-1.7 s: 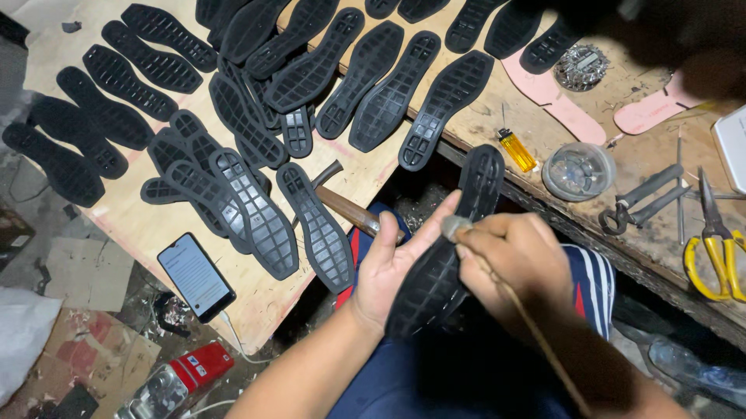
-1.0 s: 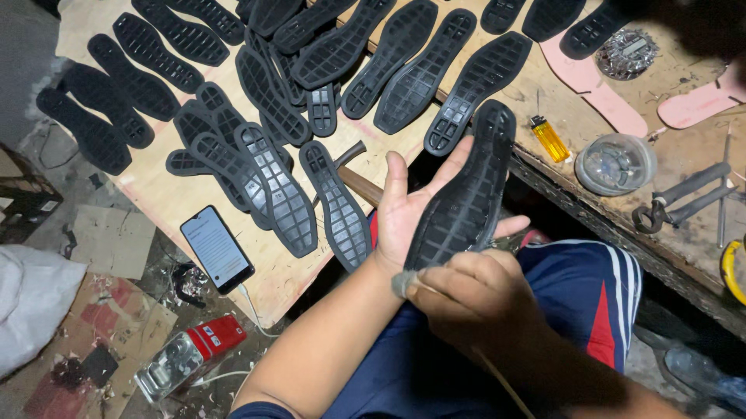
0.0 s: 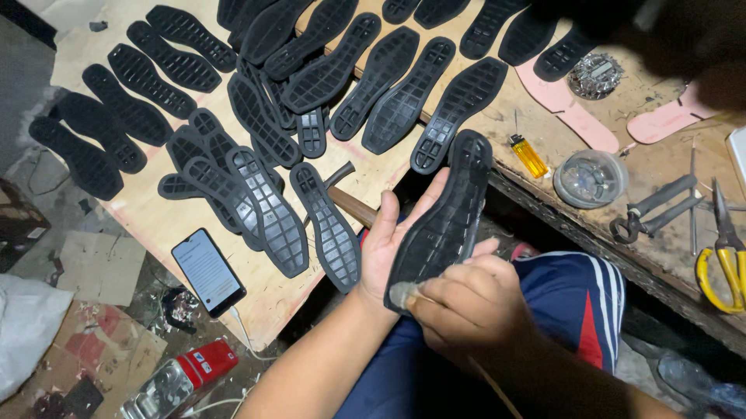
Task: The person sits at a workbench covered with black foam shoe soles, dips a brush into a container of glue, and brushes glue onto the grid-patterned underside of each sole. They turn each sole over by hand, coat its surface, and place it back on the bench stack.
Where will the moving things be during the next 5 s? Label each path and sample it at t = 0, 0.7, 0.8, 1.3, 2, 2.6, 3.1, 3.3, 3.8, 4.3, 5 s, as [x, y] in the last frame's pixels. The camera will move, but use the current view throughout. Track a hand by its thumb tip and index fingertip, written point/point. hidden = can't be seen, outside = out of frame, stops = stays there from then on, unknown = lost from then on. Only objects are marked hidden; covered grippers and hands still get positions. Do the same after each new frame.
black grid-patterned shoe sole: [446, 226] [417, 279] [417, 282] [415, 295] [396, 287] [397, 292] [406, 279] [411, 268] [417, 230] [426, 201] [431, 201]
glue brush with long wooden handle: [464, 355] [494, 339] [522, 317] [514, 319] [562, 283] [607, 267] [585, 270] [502, 333] [515, 346] [488, 363] [490, 345]
left hand: [389, 191]/[456, 170] [401, 232]/[453, 203] [403, 239]/[452, 210] [412, 255]/[464, 222] [389, 255]/[440, 218] [394, 259]/[444, 226] [397, 248]/[448, 217] [399, 249]/[449, 205] [376, 224]/[436, 180] [388, 195]/[438, 140] [401, 190]/[437, 142]
right hand: [434, 289]/[426, 276] [449, 296]/[442, 279] [465, 273]/[461, 257] [462, 267]/[465, 251] [493, 258]/[499, 241] [525, 234]/[531, 217] [524, 229]/[536, 213] [448, 282]/[446, 267] [449, 292]/[447, 277] [429, 326]/[427, 310] [429, 320]/[423, 312]

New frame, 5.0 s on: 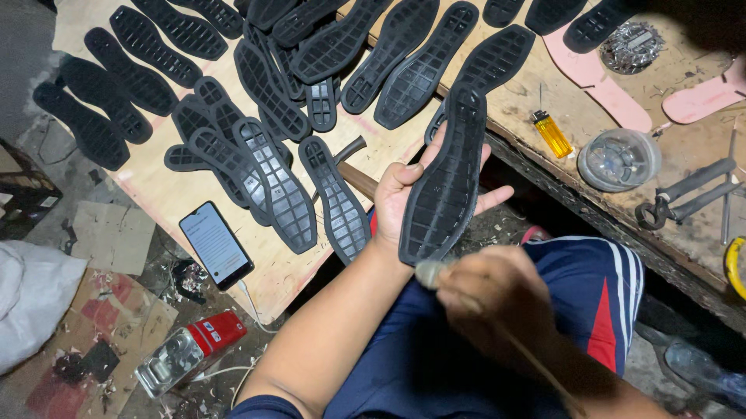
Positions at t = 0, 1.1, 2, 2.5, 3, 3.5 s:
black grid-patterned shoe sole: [446, 180] [453, 216] [340, 224] [296, 221] [269, 161] [276, 166]
glue brush with long wooden handle: [501, 331] [522, 324] [599, 242] [587, 250] [577, 253] [569, 251]
left hand: [415, 168]/[455, 118] [383, 176]/[476, 157] [298, 234]/[338, 218] [255, 253]/[256, 218] [223, 129]/[198, 115] [322, 236]/[321, 228]
right hand: [439, 303]/[434, 295] [457, 262]/[455, 252] [544, 240]/[535, 230] [532, 247]/[526, 236] [523, 253]/[518, 244] [518, 254]/[515, 245]

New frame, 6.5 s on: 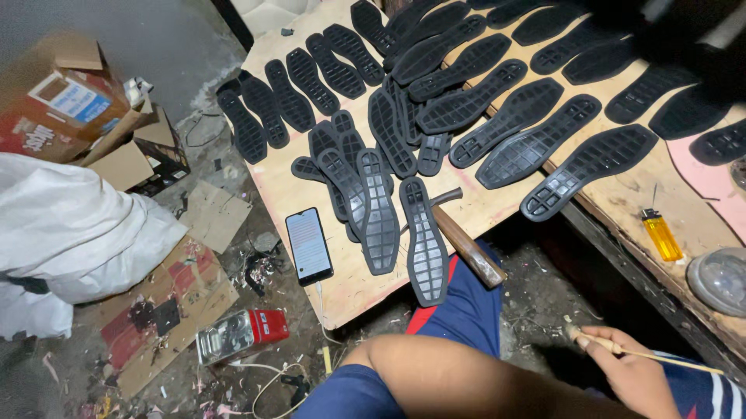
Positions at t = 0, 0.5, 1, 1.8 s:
glue brush with long wooden handle: [641, 354] [636, 354] [639, 355] outside
right hand: [580, 336]/[575, 326] [580, 338]/[577, 329] [578, 338]/[575, 329] outside

